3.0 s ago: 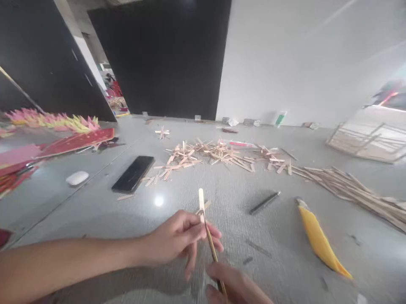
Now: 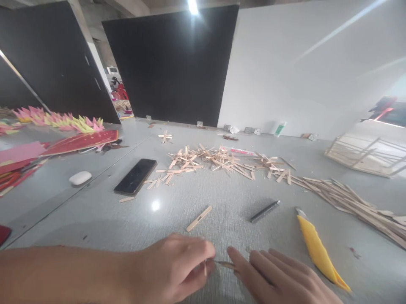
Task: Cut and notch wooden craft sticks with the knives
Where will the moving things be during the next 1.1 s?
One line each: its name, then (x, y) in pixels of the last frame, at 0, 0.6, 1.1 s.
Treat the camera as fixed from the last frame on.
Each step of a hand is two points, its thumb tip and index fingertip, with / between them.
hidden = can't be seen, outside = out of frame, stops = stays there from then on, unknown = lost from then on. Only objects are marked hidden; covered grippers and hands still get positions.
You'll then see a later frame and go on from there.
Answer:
notched wooden craft stick: (206, 269) (207, 255) (204, 249)
slim gold and black craft knife: hidden (244, 265) (241, 252)
left hand: (209, 269)/(211, 265) (216, 273)/(207, 262) (216, 242)/(204, 247)

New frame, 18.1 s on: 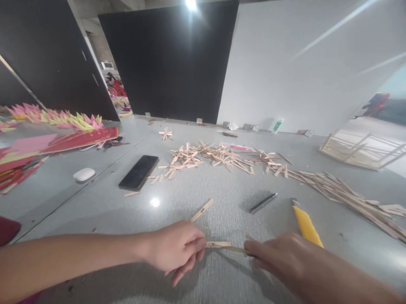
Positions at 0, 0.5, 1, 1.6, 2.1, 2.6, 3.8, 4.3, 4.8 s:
notched wooden craft stick: (209, 245) (211, 246) (209, 238) (209, 233) (205, 223) (207, 218) (202, 207) (200, 188) (263, 221)
slim gold and black craft knife: (242, 251) (241, 252) (239, 253) (236, 250) (235, 241) (235, 231) hidden (242, 222) outside
left hand: (205, 246)/(197, 264) (199, 256)/(197, 268) (207, 244)/(199, 260) (211, 235)/(199, 256) (206, 221)/(199, 246) (204, 219)/(196, 244) (202, 207)/(188, 224) (195, 190)/(196, 204) (250, 215)/(218, 274)

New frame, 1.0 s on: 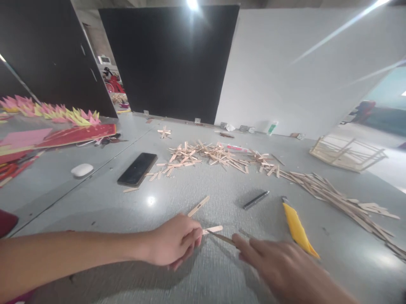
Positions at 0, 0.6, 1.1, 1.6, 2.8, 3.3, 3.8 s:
notched wooden craft stick: (206, 231) (205, 227) (202, 217) (204, 213) (199, 203) (197, 184) (254, 210)
slim gold and black craft knife: (232, 242) (229, 240) (229, 231) (229, 222) hidden (236, 215) (283, 275)
left hand: (203, 237)/(195, 251) (207, 228)/(195, 247) (203, 215)/(196, 239) (201, 213)/(193, 236) (199, 203)/(186, 218) (193, 186)/(193, 200) (242, 204)/(214, 254)

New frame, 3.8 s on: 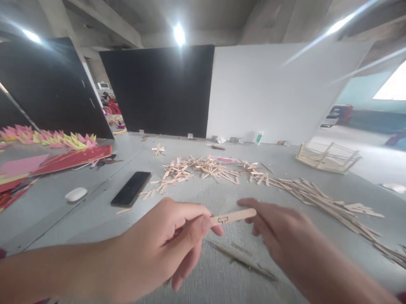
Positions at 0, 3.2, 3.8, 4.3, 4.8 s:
notched wooden craft stick: (223, 220) (266, 209) (265, 213) (262, 214) (272, 213)
left hand: (213, 215)/(191, 265) (240, 201)/(278, 216) (259, 208)/(272, 220) (246, 205)/(263, 222) (253, 210)/(275, 228)
right hand: (256, 214)/(243, 218) (298, 221)/(294, 222) (293, 226)/(288, 227) unknown

